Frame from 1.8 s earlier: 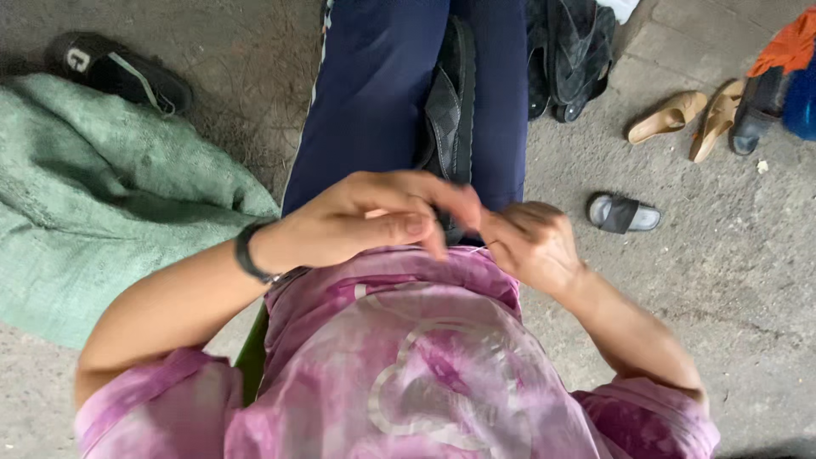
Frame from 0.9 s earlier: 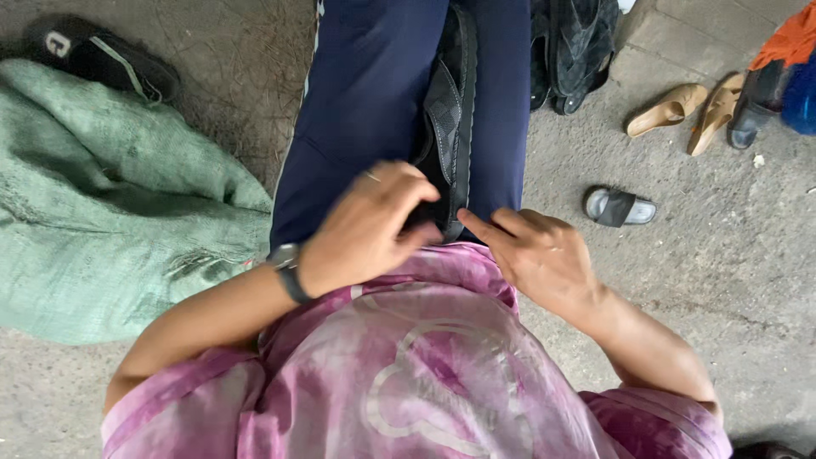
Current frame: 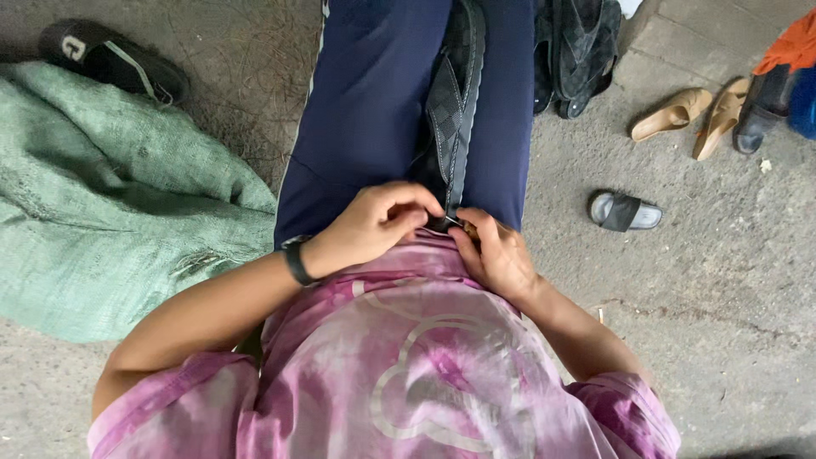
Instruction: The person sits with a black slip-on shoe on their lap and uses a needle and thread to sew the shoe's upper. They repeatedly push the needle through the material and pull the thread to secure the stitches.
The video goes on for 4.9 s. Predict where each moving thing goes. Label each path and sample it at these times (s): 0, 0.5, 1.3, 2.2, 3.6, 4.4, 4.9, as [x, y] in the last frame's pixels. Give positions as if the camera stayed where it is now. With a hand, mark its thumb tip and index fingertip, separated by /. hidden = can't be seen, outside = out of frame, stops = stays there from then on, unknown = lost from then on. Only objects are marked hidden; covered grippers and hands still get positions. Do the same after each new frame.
black checkered slip-on shoe: [456, 112] [457, 109] [457, 107] [457, 107] [457, 107] [457, 105] [378, 121]
sewing needle with wooden handle: [462, 224] hidden hidden [472, 227] hidden [465, 208] hidden
left hand: [428, 216]/[442, 209] [442, 229]/[459, 201] [291, 95]/[262, 93] [432, 207]/[433, 224] [443, 217]/[459, 189] [448, 223]/[450, 194] [385, 256]/[376, 248]
right hand: [455, 233]/[459, 211] [547, 267]/[507, 239] unknown

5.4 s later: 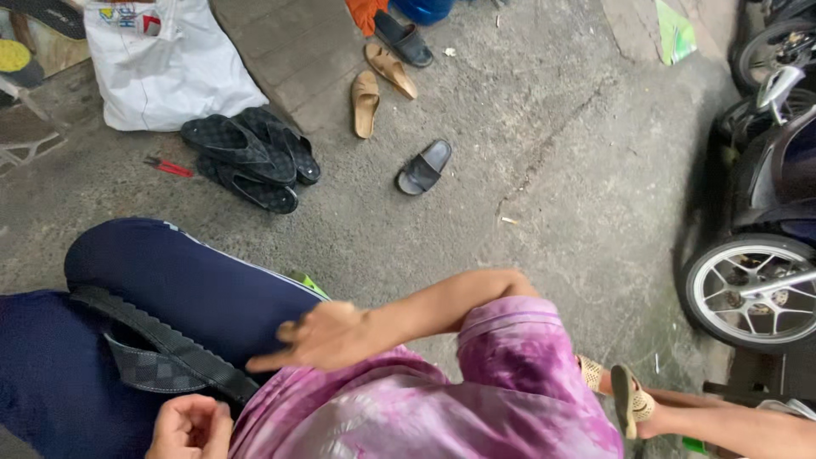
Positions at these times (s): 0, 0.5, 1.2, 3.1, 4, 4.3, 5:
black checkered slip-on shoe: [163, 351] [406, 146] [421, 149] [413, 145] [413, 145] [429, 146] [417, 159]
left hand: [230, 404]/[218, 404] [399, 254]/[391, 234] [413, 255]/[406, 234] [348, 208]/[349, 179] [152, 144]/[93, 115] [425, 260]/[420, 216] [405, 253]/[411, 238]
right hand: [290, 351]/[247, 362] [456, 253]/[428, 242] [466, 252]/[442, 242] [514, 208]/[514, 180] [457, 240]/[431, 233] [470, 248]/[442, 234] [437, 262]/[431, 245]

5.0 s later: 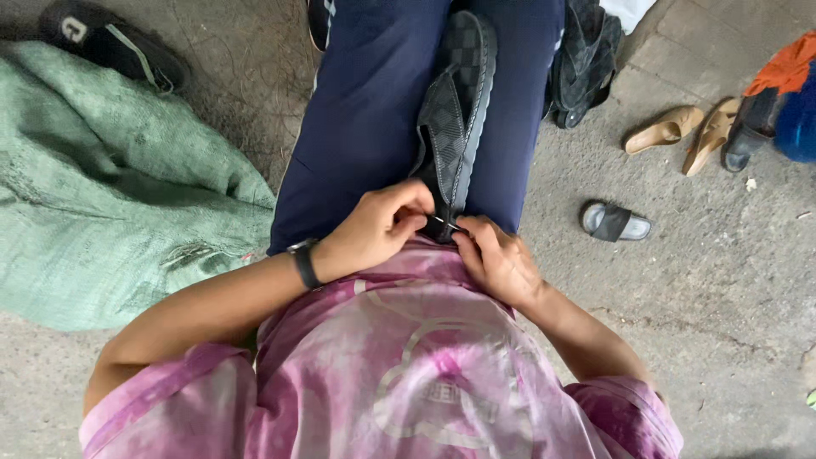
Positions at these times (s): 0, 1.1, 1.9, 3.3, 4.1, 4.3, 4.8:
black checkered slip-on shoe: [456, 125] [467, 122] [467, 122] [468, 118] [476, 124] [472, 123] [484, 119]
sewing needle with wooden handle: [453, 227] hidden [482, 217] [469, 219] hidden hidden hidden
left hand: [427, 222]/[436, 208] [392, 185]/[378, 181] [433, 178]/[447, 174] [451, 239]/[449, 192] [444, 239]/[448, 216] [457, 240]/[473, 205] [441, 211]/[439, 187]
right hand: [456, 237]/[453, 219] [660, 264]/[662, 242] [474, 206]/[459, 183] [492, 235]/[468, 217] [498, 250]/[473, 224] [540, 262]/[511, 237] [511, 237]/[520, 229]

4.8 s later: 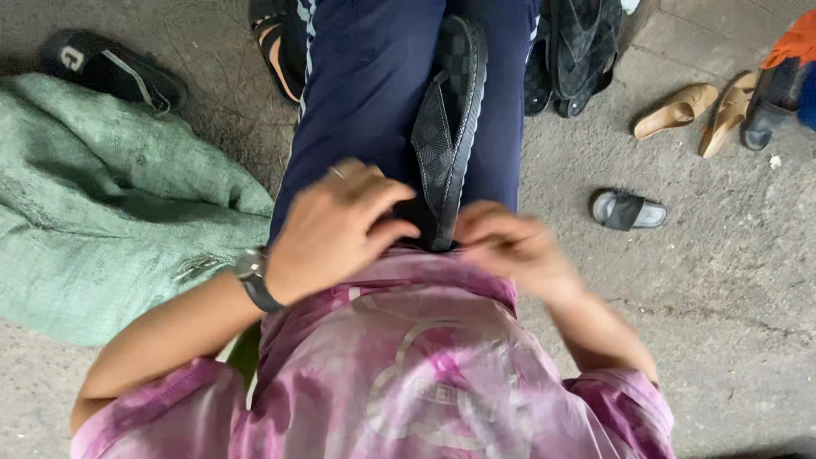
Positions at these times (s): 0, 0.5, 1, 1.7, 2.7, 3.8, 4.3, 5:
sewing needle with wooden handle: hidden hidden [501, 240] [456, 218] [462, 248] hidden [468, 242] [457, 222]
left hand: [413, 223]/[409, 199] [402, 222]/[390, 219] [433, 243]/[447, 230] [445, 242]/[436, 201] [434, 236]/[447, 199] [308, 136]/[311, 152] [418, 215]/[422, 233] [136, 82]/[106, 84]
right hand: [491, 244]/[500, 235] [462, 242]/[458, 201] [464, 239]/[459, 217] [483, 236]/[454, 218] [464, 248]/[453, 243] [784, 158]/[792, 138] [472, 213]/[448, 194] [481, 230]/[456, 218]

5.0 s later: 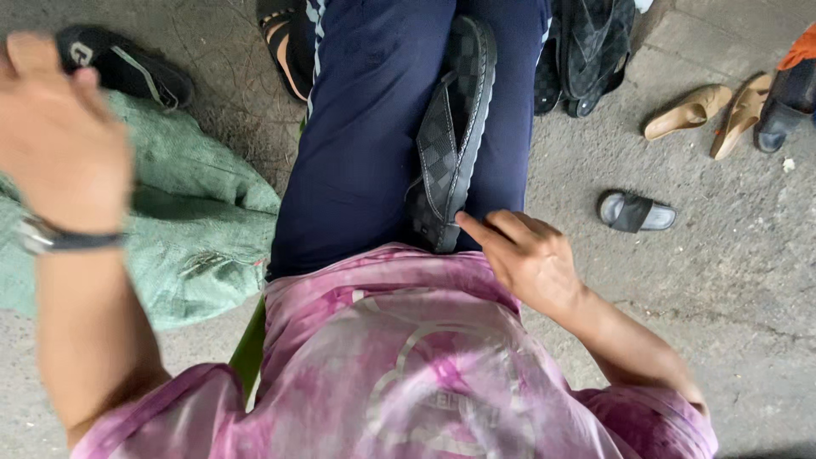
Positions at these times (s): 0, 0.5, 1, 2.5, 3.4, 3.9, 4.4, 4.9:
black checkered slip-on shoe: [454, 133] [460, 122] [460, 128] [460, 131] [461, 126] [466, 121] [460, 127] [460, 127]
sewing needle with wooden handle: [462, 227] [466, 217] [460, 220] [456, 221] [507, 241] [512, 221] [517, 202] [480, 219]
left hand: [143, 78]/[114, 80] [455, 238]/[446, 196] [448, 255]/[429, 246] [449, 251]/[426, 229] [459, 241]/[454, 210] [434, 228]/[437, 196] [404, 204]/[407, 167] [426, 186]/[437, 184]
right hand: [486, 236]/[460, 223] [495, 233]/[468, 213] [470, 233]/[463, 217] [473, 230]/[460, 218] [520, 260]/[500, 230] [464, 228]/[470, 220] [538, 222]/[540, 183] [475, 205]/[457, 189]

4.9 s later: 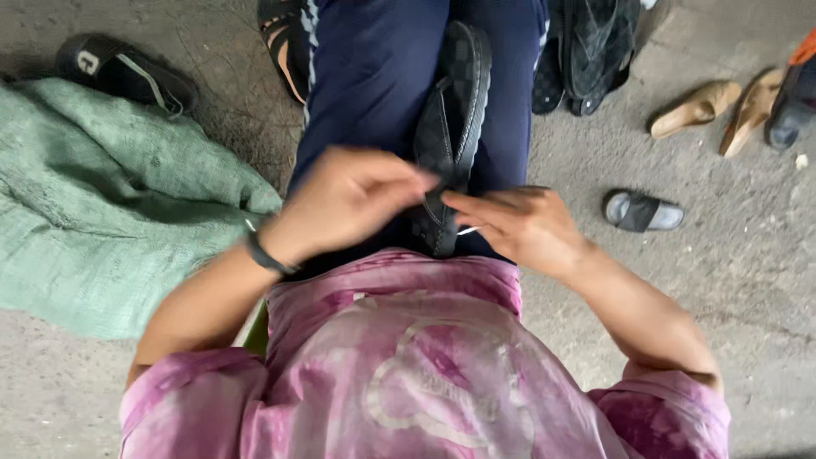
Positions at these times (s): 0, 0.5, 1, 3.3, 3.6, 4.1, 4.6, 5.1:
sewing needle with wooden handle: [472, 228] [467, 222] [463, 218] [507, 208] [473, 246] [464, 233] [457, 221] [558, 221]
left hand: [417, 196]/[428, 194] [218, 126]/[211, 112] [455, 239]/[446, 200] [394, 220]/[388, 176] [434, 237]/[434, 252] [439, 235]/[427, 190] [436, 244]/[411, 242] [438, 229]/[444, 195]
right hand: [467, 214]/[449, 199] [493, 231]/[460, 217] [492, 232]/[461, 212] [514, 229]/[510, 201] [473, 220]/[446, 201] [491, 231]/[461, 217] [476, 230]/[463, 219] [546, 239]/[500, 216]

